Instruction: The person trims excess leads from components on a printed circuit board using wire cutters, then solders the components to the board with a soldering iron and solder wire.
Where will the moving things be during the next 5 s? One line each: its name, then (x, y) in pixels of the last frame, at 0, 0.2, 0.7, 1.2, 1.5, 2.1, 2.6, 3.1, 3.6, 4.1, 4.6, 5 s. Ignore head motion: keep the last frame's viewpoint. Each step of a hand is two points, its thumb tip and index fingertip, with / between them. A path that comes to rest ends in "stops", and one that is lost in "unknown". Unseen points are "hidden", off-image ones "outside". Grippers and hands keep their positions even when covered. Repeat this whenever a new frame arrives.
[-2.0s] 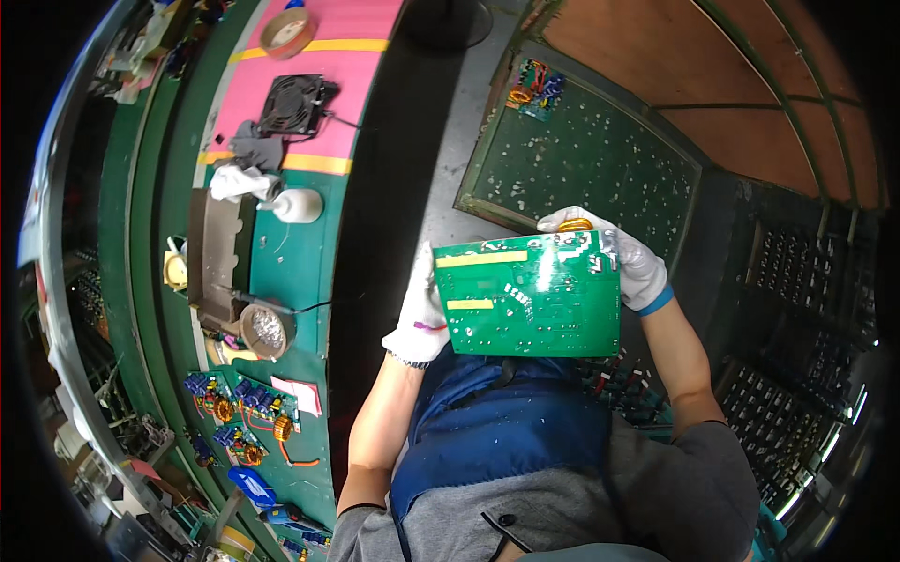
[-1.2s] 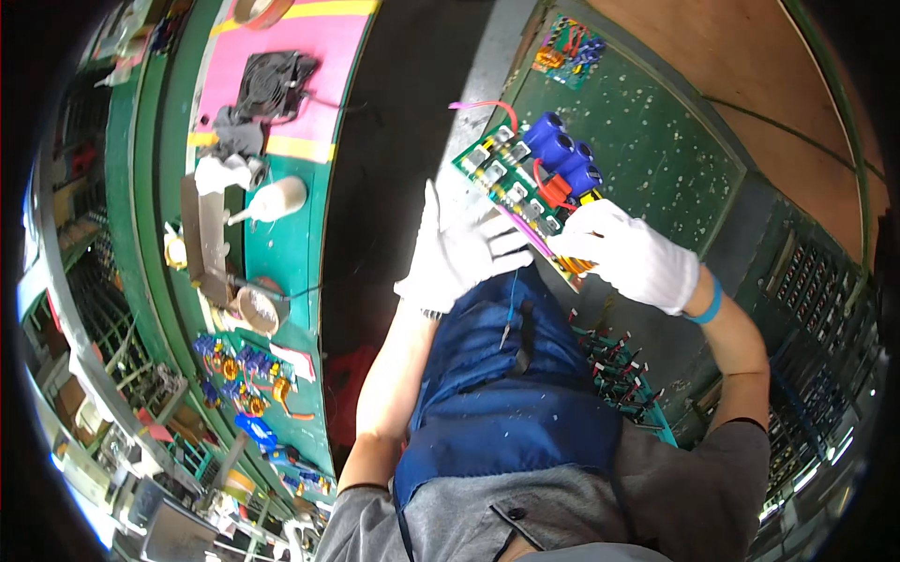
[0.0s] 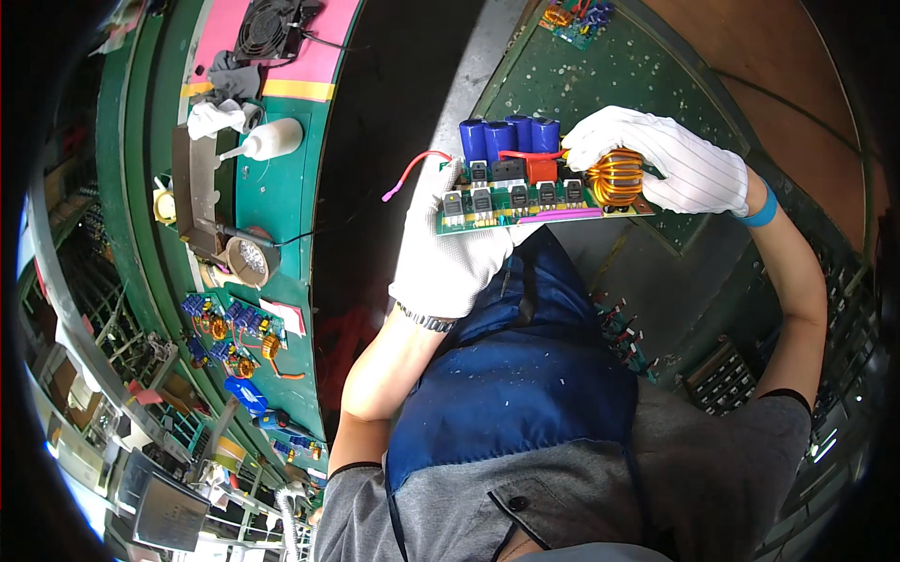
green circuit board with copper coil and blue capacitors: (541, 187) (557, 170) (639, 60) (622, 44) (624, 40) (628, 40) (610, 40) stops
green circuit board with copper coil and blue capacitors: hidden hidden hidden hidden hidden hidden hidden (183, 340) (183, 340) (190, 358) (221, 412) (239, 407)
left hand: (455, 161)/(484, 158) (479, 132)/(516, 135) (435, 188)/(464, 192) (422, 196)/(447, 197) (423, 198)/(447, 200) (430, 201)/(452, 203) (393, 222)/(414, 215) (209, 352)/(216, 342) (194, 342)/(186, 332) (189, 355)/(194, 354) (223, 416)/(230, 415) (246, 446)/(253, 445)
right hand: (628, 173)/(595, 165) (641, 183)/(615, 172) (617, 73)/(622, 57) (602, 57)/(603, 44) (599, 55)/(604, 43) (604, 54)/(605, 41) (590, 77)/(600, 71) (465, 213)/(467, 208) (423, 305)/(428, 299) (381, 319)/(387, 313) (243, 401)/(252, 386) (233, 397)/(239, 391)

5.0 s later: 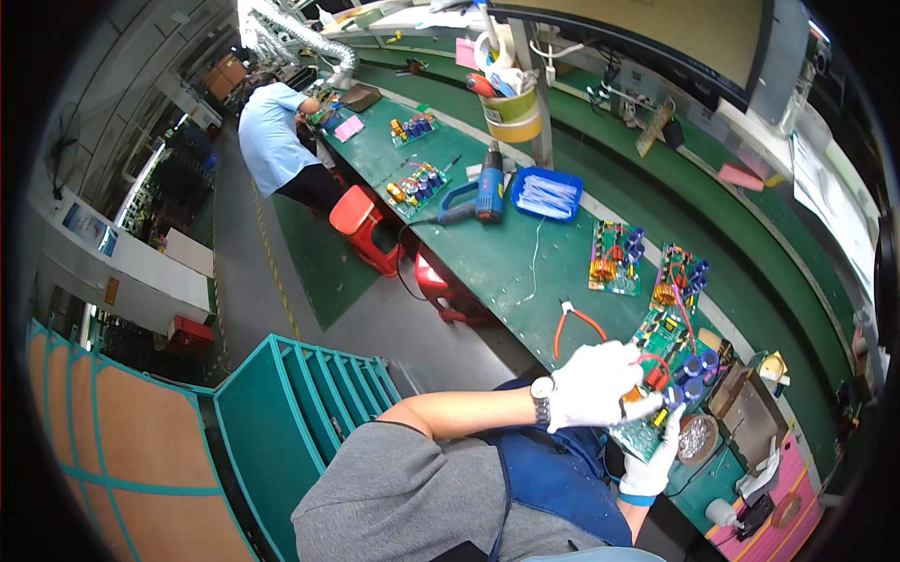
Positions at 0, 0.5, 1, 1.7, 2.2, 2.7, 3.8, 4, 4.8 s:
green circuit board with copper coil and blue capacitors: (661, 386) (652, 351) (653, 347) (650, 360) (654, 362) (655, 364) (631, 337) (640, 350) (636, 357)
left hand: (649, 399)/(630, 386) (608, 370)/(621, 322) (605, 384)/(624, 346) (599, 399)/(613, 365) (603, 414)/(620, 374) (611, 414)/(627, 373) (596, 396)/(616, 348) (601, 404)/(626, 353) (599, 412)/(624, 362)
right hand: (680, 410)/(665, 390) (690, 388)/(676, 369) (686, 388)/(674, 369) (682, 395)/(678, 375) (678, 406)/(699, 387) (665, 405)/(704, 388) (682, 369)/(682, 345) (703, 366)/(688, 343) (705, 374)/(695, 354)

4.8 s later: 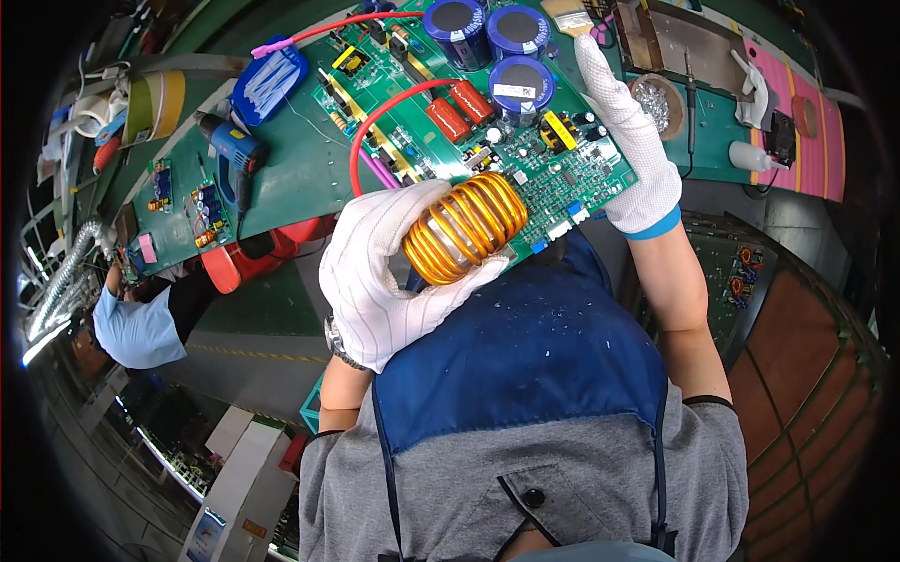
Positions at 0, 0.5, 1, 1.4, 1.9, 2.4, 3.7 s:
green circuit board with copper coil and blue capacitors: (471, 133) (483, 130) (492, 131) (487, 125) (404, 114) (328, 195) (280, 207)
orange-handled wire cutters: (409, 132) (409, 132) (409, 132) (409, 132) (409, 132) (409, 132) (407, 211)
left hand: (493, 262)/(440, 189) (502, 265)/(450, 190) (496, 261)/(435, 186) (482, 239)/(441, 171) (360, 126)/(395, 106) (256, 206)/(294, 163) (219, 234)/(240, 194)
right hand: (593, 61)/(549, 44) (609, 49)/(554, 34) (592, 48)/(537, 33) (582, 72)/(539, 55) (432, 182)/(449, 100) (458, 118)/(464, 104) (423, 234)/(411, 192)

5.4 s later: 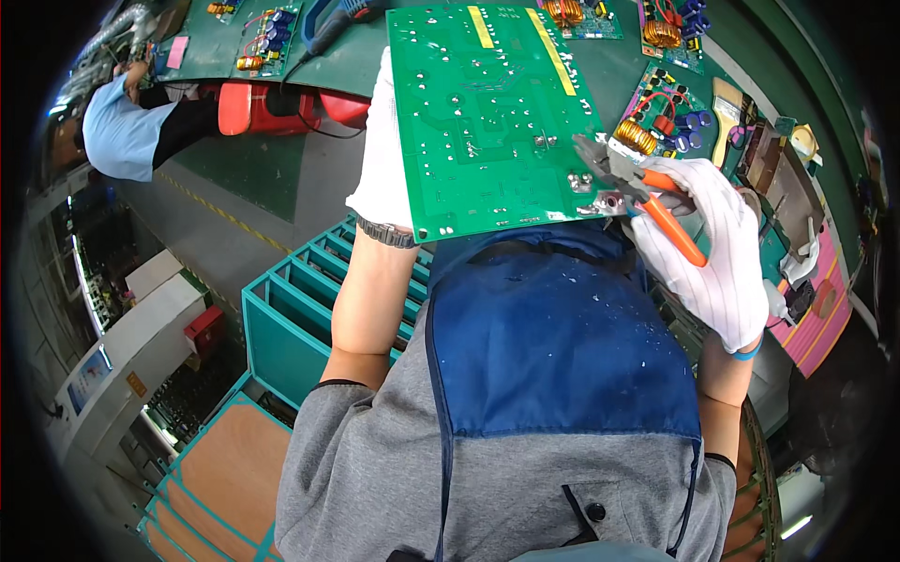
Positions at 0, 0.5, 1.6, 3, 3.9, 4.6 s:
green circuit board with copper coil and blue capacitors: (492, 124) (504, 133) (577, 72) (662, 162) (667, 150) (671, 145)
orange-handled wire cutters: (647, 197) (658, 108) hidden hidden hidden hidden
left hand: (383, 58)/(458, 33) (393, 78)/(449, 54) (435, 17)/(535, 6) (611, 23)/(668, 77) (545, 8)/(669, 43) outside/(687, 43)
right hand: (642, 224)/(659, 171) (644, 142)/(655, 113) (699, 162)/(654, 127) (654, 296)/(671, 270) (656, 293)/(678, 270) (662, 283)/(684, 262)

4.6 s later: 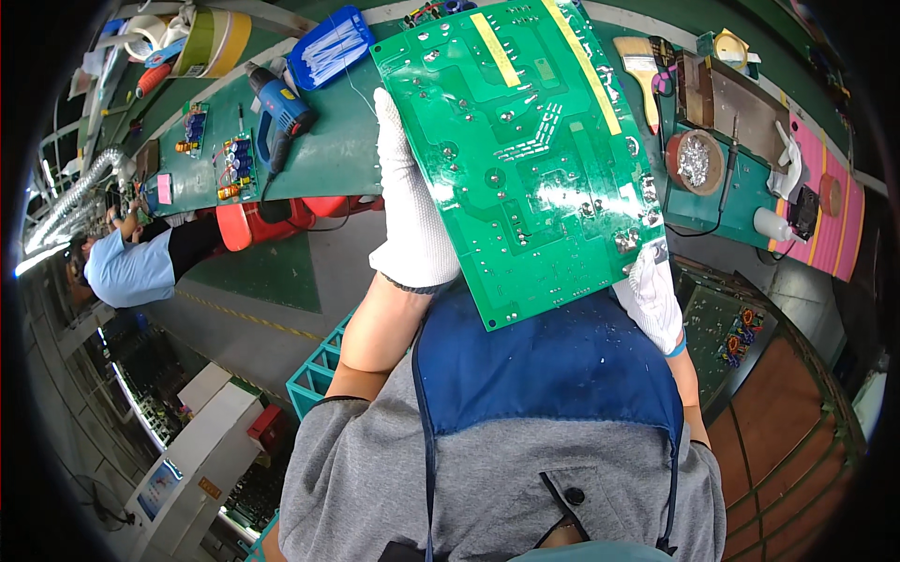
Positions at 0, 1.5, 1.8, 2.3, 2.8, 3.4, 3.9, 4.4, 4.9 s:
green circuit board with copper coil and blue capacitors: (525, 157) (512, 157) (513, 155) (511, 155) (510, 161) (502, 170) (499, 169) (505, 162) (523, 155)
left hand: (365, 96)/(472, 65) (366, 103)/(461, 72) (370, 103)/(451, 72) (364, 103)/(448, 69) (386, 104)/(458, 85) (353, 123)/(433, 85) unknown
right hand: (609, 274)/(610, 249) (603, 251)/(602, 211) (611, 248)/(609, 181) (667, 204)/(588, 182) (665, 202)/(573, 195) (599, 252)/(622, 192) (631, 244)/(606, 209) (638, 228)/(626, 195) (694, 218)/(655, 184)

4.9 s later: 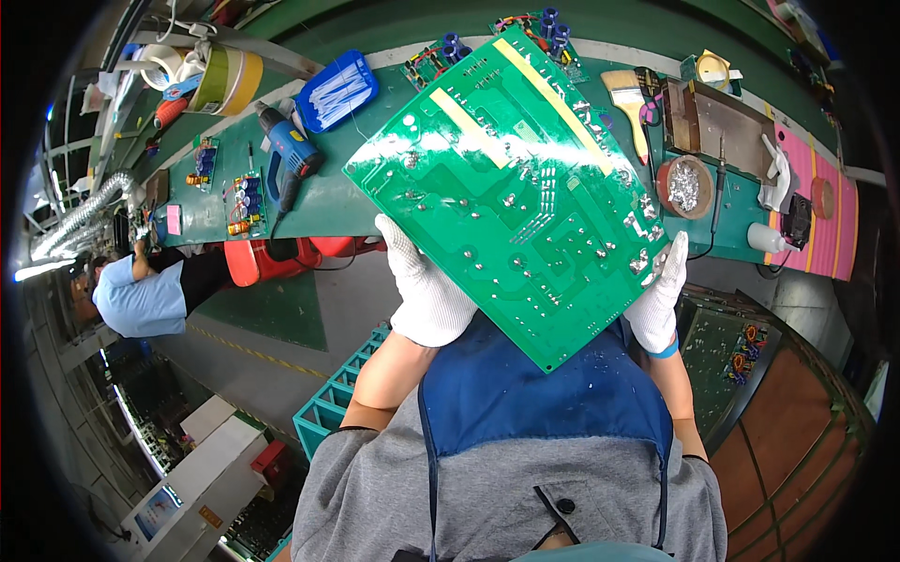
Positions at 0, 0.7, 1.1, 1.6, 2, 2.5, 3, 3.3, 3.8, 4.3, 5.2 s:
green circuit board with copper coil and blue capacitors: (515, 197) (548, 238) (548, 244) (548, 250) (548, 254) (556, 255) (570, 260) (571, 262) (571, 265) (573, 265) (583, 254)
left hand: (361, 224)/(441, 175) (363, 226)/(436, 188) (379, 238)/(447, 211) (417, 262)/(460, 227) (402, 250)/(460, 223) (399, 240)/(459, 217) (396, 233)/(458, 208) (411, 217)/(467, 203) (401, 241)/(456, 226) (403, 253)/(461, 236) (408, 240)/(464, 223)
right hand: (680, 241)/(641, 213) (720, 228)/(666, 191) unknown

